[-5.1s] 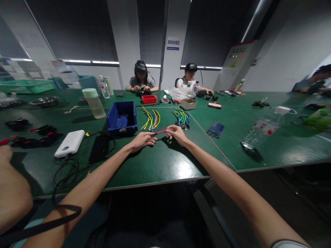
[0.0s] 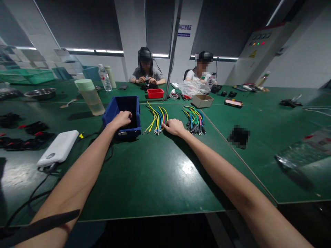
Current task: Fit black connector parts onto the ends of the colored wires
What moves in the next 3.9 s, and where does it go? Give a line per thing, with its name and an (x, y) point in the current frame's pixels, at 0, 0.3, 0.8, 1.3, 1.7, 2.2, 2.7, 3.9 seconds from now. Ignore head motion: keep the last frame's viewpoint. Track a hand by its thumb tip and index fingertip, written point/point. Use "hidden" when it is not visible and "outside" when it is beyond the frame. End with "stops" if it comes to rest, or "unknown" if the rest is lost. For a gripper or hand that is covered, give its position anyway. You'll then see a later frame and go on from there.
yellow-green wire: (167, 116) (167, 116) (167, 117) (170, 113) (171, 114) (180, 113) (184, 115) (191, 120)
black connector sleeve: hidden hidden hidden hidden hidden (159, 120) hidden (166, 146)
left hand: (129, 121)/(132, 119) (131, 118)/(132, 116) (131, 117)/(132, 116) (132, 116)/(130, 114) (128, 104)/(124, 105) (162, 118)/(162, 118) (161, 129)/(159, 130) (163, 146)/(168, 145)
right hand: (162, 125)/(168, 128) (164, 126)/(169, 126) (166, 125)/(170, 128) (167, 116)/(168, 123) (167, 119)/(169, 123) (174, 124)/(174, 127) (180, 131)/(181, 134) (182, 137)/(184, 139)

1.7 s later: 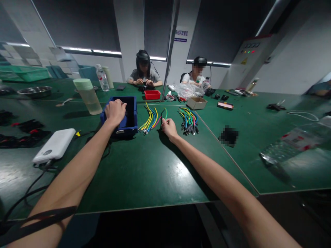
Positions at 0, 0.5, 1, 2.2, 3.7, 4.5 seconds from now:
yellow-green wire: (167, 114) (175, 114) (179, 115) (184, 119) (193, 124) (192, 124)
black connector sleeve: hidden (155, 118) hidden (161, 143) (164, 143) (165, 145)
left hand: (126, 104)/(122, 105) (158, 117)/(158, 117) (157, 128)/(155, 129) (159, 144)/(163, 143) (162, 147)/(163, 147) (162, 147)/(163, 148)
right hand: (163, 118)/(164, 122) (169, 124)/(169, 126) (174, 130)/(175, 133) (176, 135)/(178, 137) (175, 138)/(181, 138) (176, 138)/(180, 138)

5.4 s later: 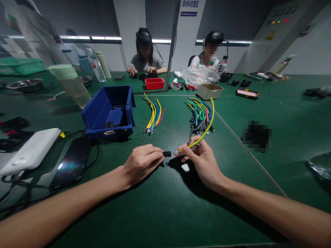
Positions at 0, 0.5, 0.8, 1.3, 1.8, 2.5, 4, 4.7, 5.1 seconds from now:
yellow-green wire: (210, 125) (211, 125) (214, 125) (217, 127) stops
left hand: (163, 158)/(165, 158) (163, 157)/(166, 157) (163, 156)/(168, 153) (164, 156)/(169, 152) (165, 156)/(168, 152) (165, 154)/(168, 150) (165, 155)/(168, 151) stops
right hand: (183, 146)/(191, 145) (183, 147)/(191, 145) (184, 147)/(193, 146) (182, 148)/(193, 147) (182, 148)/(192, 147) (182, 148)/(192, 146) (180, 150)/(190, 149) stops

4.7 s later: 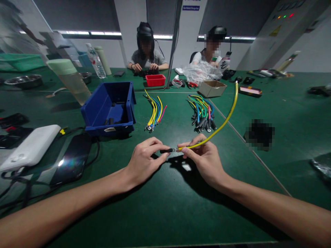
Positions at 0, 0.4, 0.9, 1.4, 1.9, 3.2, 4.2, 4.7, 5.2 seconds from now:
yellow-green wire: (223, 125) (223, 126) (224, 126) (225, 126) (225, 125) (224, 126) (225, 127) (226, 130) (229, 130)
left hand: (168, 154)/(171, 150) (168, 154)/(171, 150) (167, 155)/(171, 150) (169, 157)/(173, 152) (169, 158)/(172, 153) (170, 160)/(173, 155) (173, 160)/(176, 154) (170, 155)/(171, 153) (170, 155)/(171, 152)
right hand: (182, 149)/(192, 147) (182, 150)/(191, 148) (182, 151)/(191, 148) (181, 152)/(191, 150) (181, 153)/(192, 150) (180, 155)/(186, 153) (179, 156)/(185, 155) (180, 153)/(186, 151) (179, 151)/(187, 151)

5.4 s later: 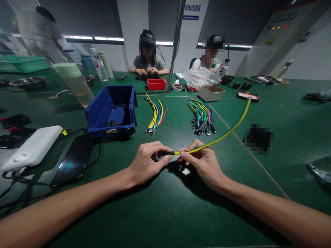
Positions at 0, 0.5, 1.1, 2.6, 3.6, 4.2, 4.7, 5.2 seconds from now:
yellow-green wire: (228, 133) (225, 133) (224, 133) (224, 132) (217, 133) stops

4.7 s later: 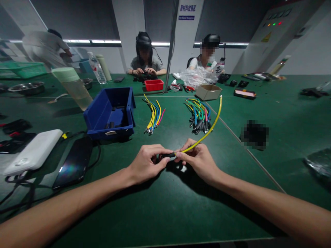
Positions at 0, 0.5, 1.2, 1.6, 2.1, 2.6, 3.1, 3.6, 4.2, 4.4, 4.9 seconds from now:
yellow-green wire: (211, 129) (212, 129) (210, 130) (212, 129) (201, 125) (194, 125) (196, 123) (199, 113) (217, 100) (214, 103) (206, 110)
black connector sleeve: (170, 155) (170, 155) (170, 156) (170, 156) (173, 156) (174, 157) (174, 156) (180, 144) (195, 126) (198, 126) (200, 128)
left hand: (169, 160)/(175, 155) (169, 160)/(175, 155) (166, 160)/(175, 155) (166, 159)/(174, 156) (169, 161)/(174, 160) (173, 160)/(175, 162) (172, 159)/(179, 158) (170, 157)/(176, 156) (161, 148)/(166, 142) (159, 145)/(161, 134) (157, 143)/(155, 131)
right hand: (175, 155)/(182, 155) (175, 155)/(181, 155) (175, 155)/(181, 155) (175, 157)/(181, 156) (178, 153)/(185, 143) (175, 156)/(181, 136) (177, 153)/(188, 127) (185, 141)/(189, 119) (199, 122)/(206, 108) (202, 119)/(204, 110) (201, 120)/(202, 115)

